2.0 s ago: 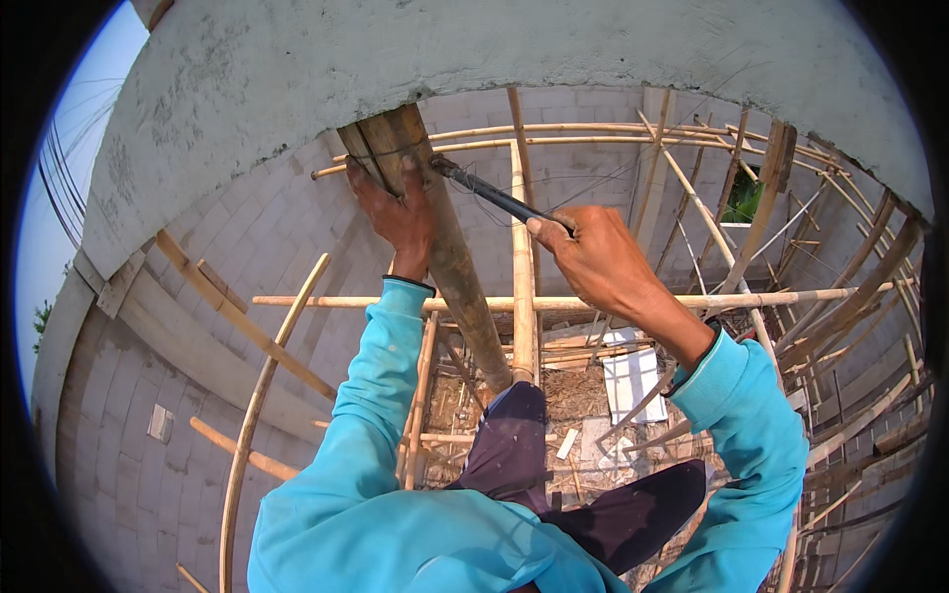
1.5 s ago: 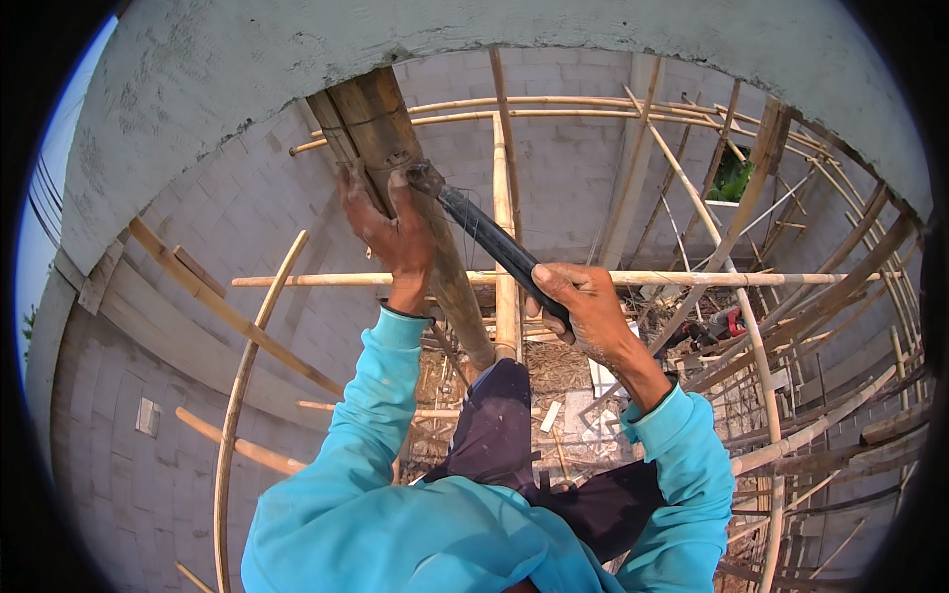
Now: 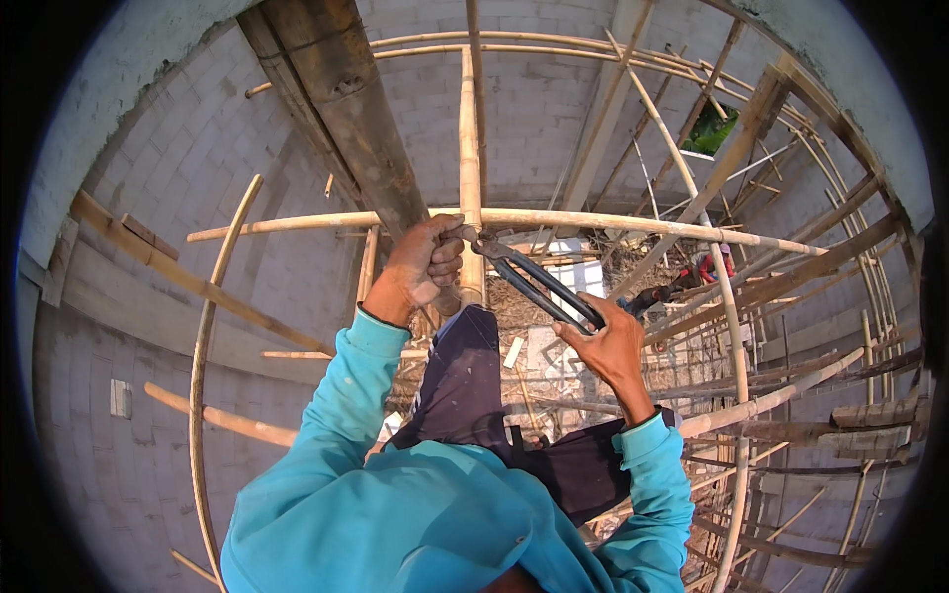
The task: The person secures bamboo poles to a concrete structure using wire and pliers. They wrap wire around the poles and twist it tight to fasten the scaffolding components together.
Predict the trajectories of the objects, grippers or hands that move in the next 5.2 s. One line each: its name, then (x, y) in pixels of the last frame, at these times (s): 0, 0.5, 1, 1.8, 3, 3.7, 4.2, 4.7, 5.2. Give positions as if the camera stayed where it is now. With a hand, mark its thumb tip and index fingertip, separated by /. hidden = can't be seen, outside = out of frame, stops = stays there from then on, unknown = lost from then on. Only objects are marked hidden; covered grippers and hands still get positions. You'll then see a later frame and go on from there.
black-handled pincer pliers: (531, 277) (564, 308) (580, 295) (556, 348) (524, 307) (506, 336) (485, 328) (485, 316) (464, 299)
thin tie wire: (460, 240) (479, 272) (484, 269) (587, 324) (558, 285) (559, 302) (549, 326) (565, 328) (554, 326)
left hand: (457, 213)/(472, 234) (494, 249)/(497, 265) (486, 258)/(486, 272) (580, 301)/(583, 308) (551, 297)/(542, 299) (519, 303)/(528, 294) (516, 335)/(511, 323) (502, 308)/(501, 303) (496, 297)/(486, 272)
right hand: (563, 325)/(584, 297) (601, 342)/(609, 331) (613, 347)/(628, 351) (606, 331)/(594, 351) (561, 320)/(576, 311) (594, 323)/(601, 309) (601, 342)/(618, 340) (615, 357)/(610, 345) (610, 350)/(608, 344)

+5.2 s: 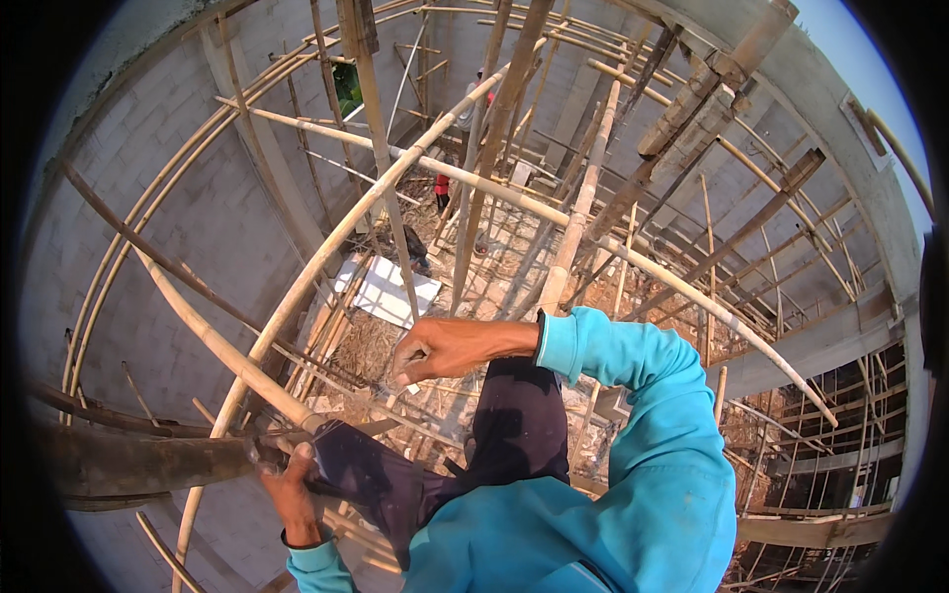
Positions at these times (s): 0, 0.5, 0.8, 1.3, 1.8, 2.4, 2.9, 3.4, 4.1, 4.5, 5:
black-handled pincer pliers: (294, 467) (223, 540) (185, 496) (180, 503) (171, 521) (192, 535) (173, 499) (181, 512) (214, 524) (222, 500) (220, 504)
thin tie wire: (356, 412) (257, 427) (204, 373) (111, 432) (121, 438) (141, 453) (139, 449) (143, 474) (147, 479) (148, 468) (151, 461)
left hand: (305, 442)/(282, 430) (197, 506)/(185, 503) (131, 479)/(129, 465) (129, 497)/(124, 481) (132, 518)/(129, 506) (157, 509)/(153, 515) (148, 481)/(142, 484) (148, 486)/(142, 482) (164, 503)/(155, 498) (171, 492)/(178, 478) (156, 487)/(162, 474)
right hand: (405, 382)/(404, 372) (343, 278)/(338, 274) (200, 281)/(195, 281) (122, 397)/(122, 402) (115, 407)/(118, 404) (125, 400)/(126, 397) (130, 428)/(123, 397) (156, 484)/(131, 462) (146, 470)/(137, 453) (147, 470)/(134, 455) (143, 453)/(140, 432)

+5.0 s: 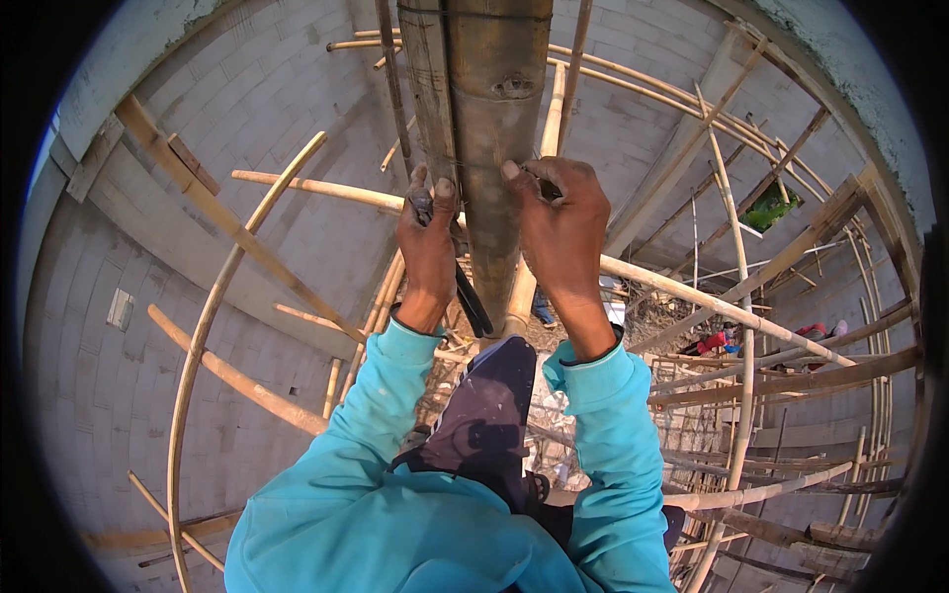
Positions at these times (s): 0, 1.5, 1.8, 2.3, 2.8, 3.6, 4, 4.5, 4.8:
black-handled pincer pliers: (452, 267) (468, 256) (470, 261) (468, 264) (467, 271) (541, 346) (620, 258) (637, 204) (640, 204)
thin tie wire: (482, 175) (510, 164) (515, 158) (518, 158) (514, 162) (519, 176) stops
left hand: (448, 182)/(450, 184) (508, 162)/(472, 157) (502, 162)/(474, 152) (503, 164)/(470, 150) (500, 161)/(471, 153) (496, 165)/(445, 156) stops
right hand: (511, 171)/(530, 165) (537, 191)/(533, 170) (539, 162)/(537, 149) (544, 170)/(542, 147) (526, 179)/(544, 171) (526, 376)/(526, 371) (658, 336)/(653, 256) (657, 260)/(650, 183) (663, 256)/(648, 174)

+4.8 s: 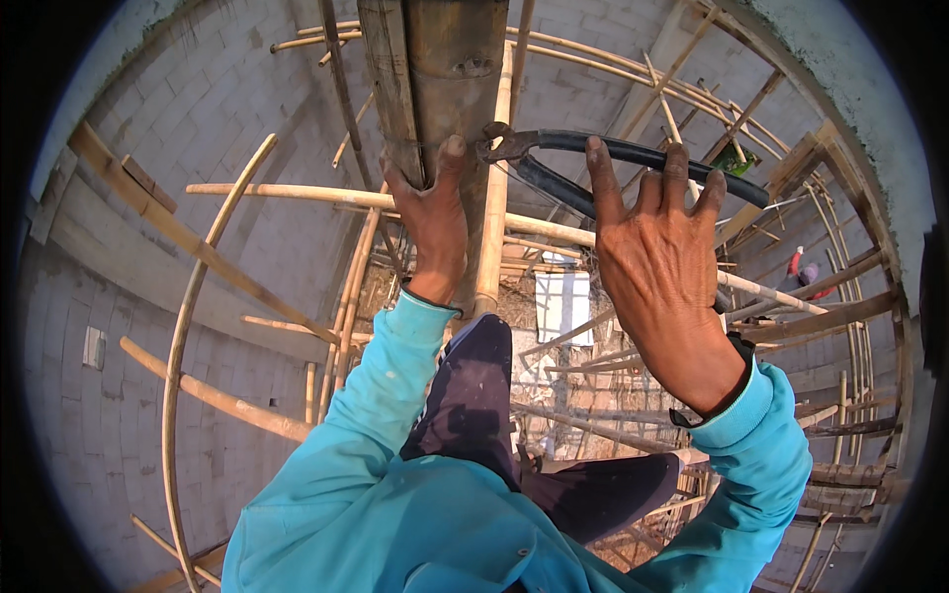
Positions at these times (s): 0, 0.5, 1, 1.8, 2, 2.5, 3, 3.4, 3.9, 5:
black-handled pincer pliers: (601, 170) (590, 204) (554, 238) (510, 254) (533, 253) (554, 211) (574, 204) (574, 224) (564, 219) (580, 193)
thin tie wire: (482, 150) (475, 147) (480, 151) (459, 155) (465, 157) (475, 148) (488, 157) (496, 157) stops
right hand: (628, 218)/(606, 141) (624, 243)/(593, 173) (538, 280)/(570, 271) (490, 278)/(497, 276) (522, 303)/(530, 253) (592, 265)/(600, 243) (625, 262)/(632, 207) (590, 276)/(595, 271) (569, 262)/(588, 278) (622, 234)/(635, 201)

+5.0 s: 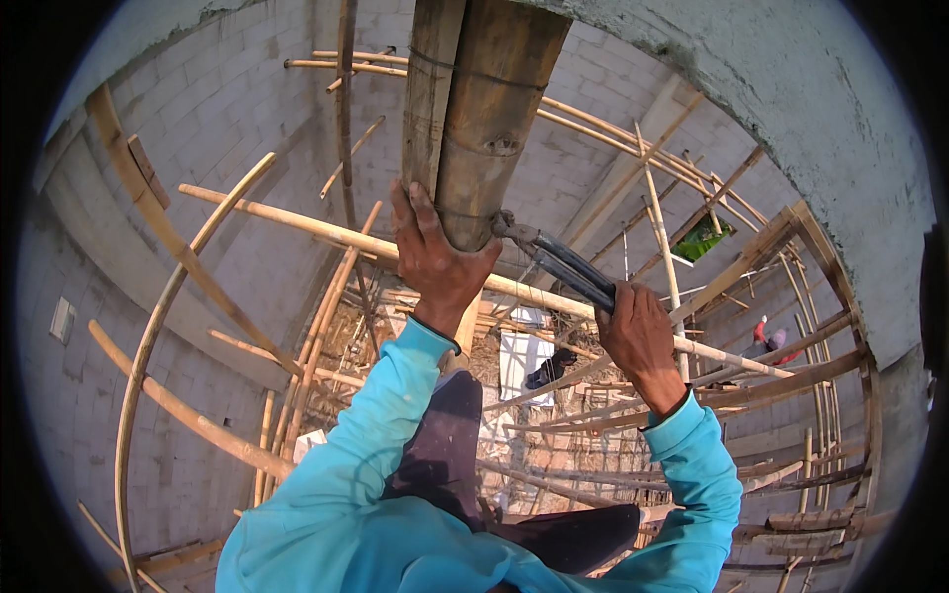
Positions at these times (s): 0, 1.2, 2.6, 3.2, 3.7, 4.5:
black-handled pincer pliers: (566, 264) (577, 271) (604, 264) (587, 267) (570, 263) (591, 268)
left hand: (493, 232)/(413, 179) (449, 91)/(432, 82) (479, 80)/(494, 75) (478, 78)/(491, 68) (471, 81)/(482, 68) (466, 84)/(476, 56)
right hand: (601, 305)/(617, 276) (621, 322)/(643, 288) (639, 303)/(662, 271) (631, 315)/(622, 289) (600, 297)/(601, 290) (642, 308)/(643, 299)

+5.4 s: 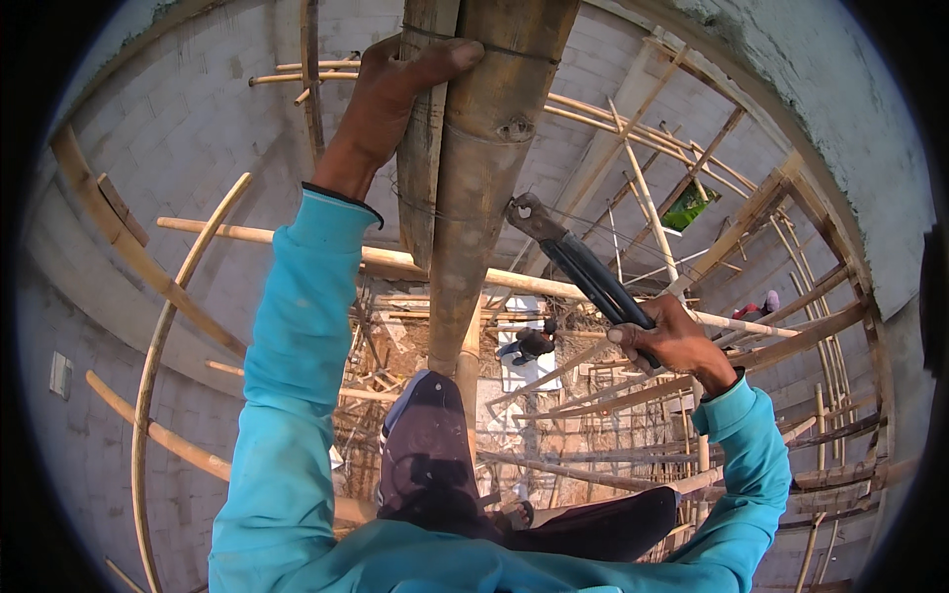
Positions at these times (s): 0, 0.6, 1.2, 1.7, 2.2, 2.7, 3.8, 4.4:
black-handled pincer pliers: (587, 276) (575, 288) (629, 364) (450, 542) (485, 517) hidden hidden hidden
thin tie wire: (507, 216) (514, 209) (542, 206) (542, 206) (542, 206) (518, 194) (466, 233) (483, 236)
left hand: (467, 59)/(464, 47) (455, 111)/(424, 96) (427, 93)/(410, 83) (429, 93)/(409, 88) (446, 106)/(421, 92) (446, 108)/(416, 91) (401, 180)/(401, 163) (380, 185)/(401, 157)
right hand: (608, 333)/(625, 344) (591, 350)/(595, 336) (616, 422)/(616, 423) (477, 569)/(465, 540) (484, 560)/(466, 541) (474, 239)/(473, 199) (456, 243)/(470, 233) (458, 257)/(469, 239)

